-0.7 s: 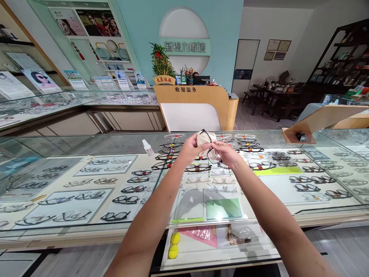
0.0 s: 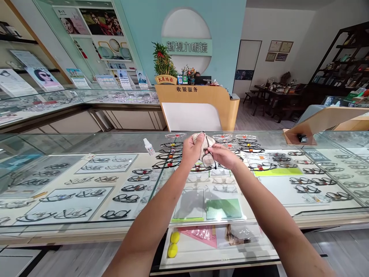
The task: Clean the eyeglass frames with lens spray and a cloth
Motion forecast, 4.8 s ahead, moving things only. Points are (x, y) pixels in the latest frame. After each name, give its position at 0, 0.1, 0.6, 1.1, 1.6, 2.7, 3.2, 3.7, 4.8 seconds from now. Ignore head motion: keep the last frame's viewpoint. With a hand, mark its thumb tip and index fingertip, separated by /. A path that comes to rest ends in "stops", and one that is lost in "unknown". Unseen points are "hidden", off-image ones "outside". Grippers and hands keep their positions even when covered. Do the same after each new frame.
black-framed eyeglasses: (208, 149) (208, 148) (210, 145) (209, 146) (208, 148) (216, 136) (209, 134) (218, 96) (212, 94)
beige cleaning cloth: (204, 145) (205, 143) (206, 143) (205, 143) (205, 144) (191, 146) (195, 140) (180, 106) (177, 110)
left hand: (205, 132)/(203, 142) (204, 132)/(204, 141) (215, 147)/(206, 139) (203, 133)/(204, 139) (204, 132)/(204, 140) (189, 127)/(186, 137) (211, 143)/(205, 121) (211, 111)/(188, 77) (201, 105)/(185, 90)
right hand: (208, 148)/(210, 151) (209, 147)/(210, 150) (212, 143)/(211, 149) (209, 146)/(210, 149) (208, 149)/(207, 150) (218, 137)/(219, 141) (218, 137)/(219, 144) (240, 104)/(243, 89) (226, 105)/(237, 88)

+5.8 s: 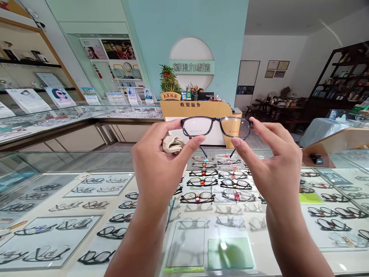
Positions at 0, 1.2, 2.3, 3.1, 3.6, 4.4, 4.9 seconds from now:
beige cleaning cloth: (173, 144) (170, 144) (167, 144) (164, 145) (163, 143) (174, 141) (169, 142)
left hand: (201, 137)/(185, 123) (204, 137)/(184, 126) (202, 139)/(178, 122) (201, 140)/(175, 118) (200, 137)/(174, 117) (205, 132)/(184, 122) (205, 137)/(179, 127)
right hand: (233, 139)/(243, 119) (234, 140)/(244, 119) (231, 139)/(233, 123) (228, 140)/(230, 123) (230, 138)/(234, 119) (240, 135)/(250, 108) (233, 136)/(229, 121)

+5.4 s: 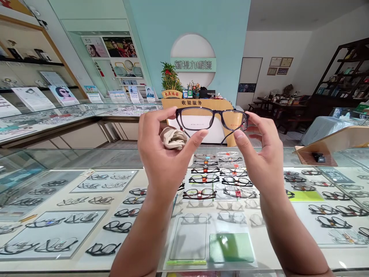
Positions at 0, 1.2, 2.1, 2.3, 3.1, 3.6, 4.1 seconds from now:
black-framed eyeglasses: (214, 119) (217, 119) (217, 120) (219, 121) (225, 124) (221, 124) (227, 118)
beige cleaning cloth: (174, 138) (182, 138) (182, 140) (183, 141) (187, 139) (189, 143) (203, 161)
left hand: (208, 135)/(181, 114) (210, 132)/(184, 111) (216, 138)/(174, 109) (217, 138)/(175, 108) (222, 139)/(184, 110) (218, 132)/(183, 117) (203, 118)/(208, 123)
right hand: (236, 133)/(240, 113) (239, 138)/(256, 111) (251, 124)/(248, 115) (259, 121)/(253, 116) (266, 118)/(265, 124) (258, 117)/(256, 127) (237, 136)/(236, 126)

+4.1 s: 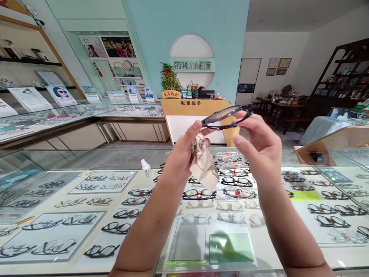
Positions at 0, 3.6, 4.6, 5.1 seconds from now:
beige cleaning cloth: (203, 162) (49, 259) (198, 190) (197, 198)
clear-framed eyeglasses: hidden (203, 146) (204, 160) (207, 165)
right hand: (237, 136)/(235, 126) (206, 158)/(203, 149) (210, 176)/(205, 162) (211, 181)/(207, 167)

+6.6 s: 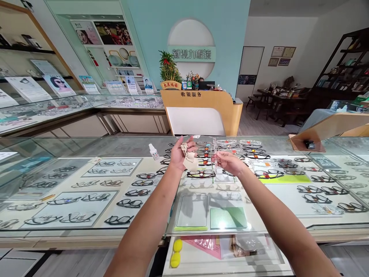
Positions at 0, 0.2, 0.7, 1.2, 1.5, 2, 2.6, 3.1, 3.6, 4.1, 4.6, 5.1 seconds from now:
beige cleaning cloth: (189, 158) (190, 159) (195, 167) (197, 164) (182, 152) (170, 152) (188, 155) (193, 156) (191, 154) (192, 152) (199, 158) (202, 165)
clear-framed eyeglasses: (214, 155) (217, 152) (218, 150) (231, 139) (234, 138) (233, 140) (230, 140) (228, 142) (226, 143) (226, 143) (226, 142) (222, 143)
small white spray bottle: (154, 152) (154, 152) (154, 152) (154, 152) (154, 152) (168, 147) (189, 139) (193, 139) (182, 144) (182, 145) (191, 142) (200, 147)
left hand: (186, 135)/(191, 138) (184, 134)/(196, 137) (193, 135)/(211, 145) (196, 138)/(203, 145) (170, 138)/(159, 138) (157, 142)/(153, 144) (193, 136)/(191, 135) (195, 136)/(193, 136) (173, 130)/(179, 139) (176, 132)/(180, 139) (194, 136)/(192, 135) (207, 149)/(205, 146)
right hand: (217, 153)/(216, 156) (220, 150)/(219, 154) (221, 151)/(219, 153) (232, 140)/(232, 141) (236, 138)/(237, 140) (235, 139)/(235, 140) (233, 140)/(232, 141) (231, 141)/(230, 143) (229, 143)/(228, 144) (229, 143)/(227, 144) (229, 143)/(228, 144) (224, 147)/(222, 148)

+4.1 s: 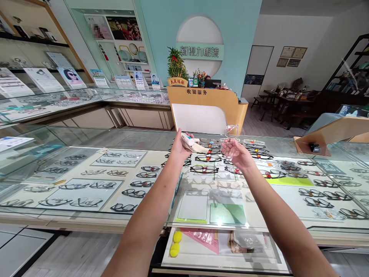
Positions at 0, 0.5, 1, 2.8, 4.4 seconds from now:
beige cleaning cloth: (196, 148) (203, 153) (205, 160) (168, 150) (183, 140)
small white spray bottle: (187, 140) (196, 137) (204, 142) (154, 130) (160, 145)
left hand: (181, 127)/(185, 134) (199, 131)/(197, 130) (211, 145)/(209, 142) (162, 131)/(157, 128) (184, 131)/(179, 128)

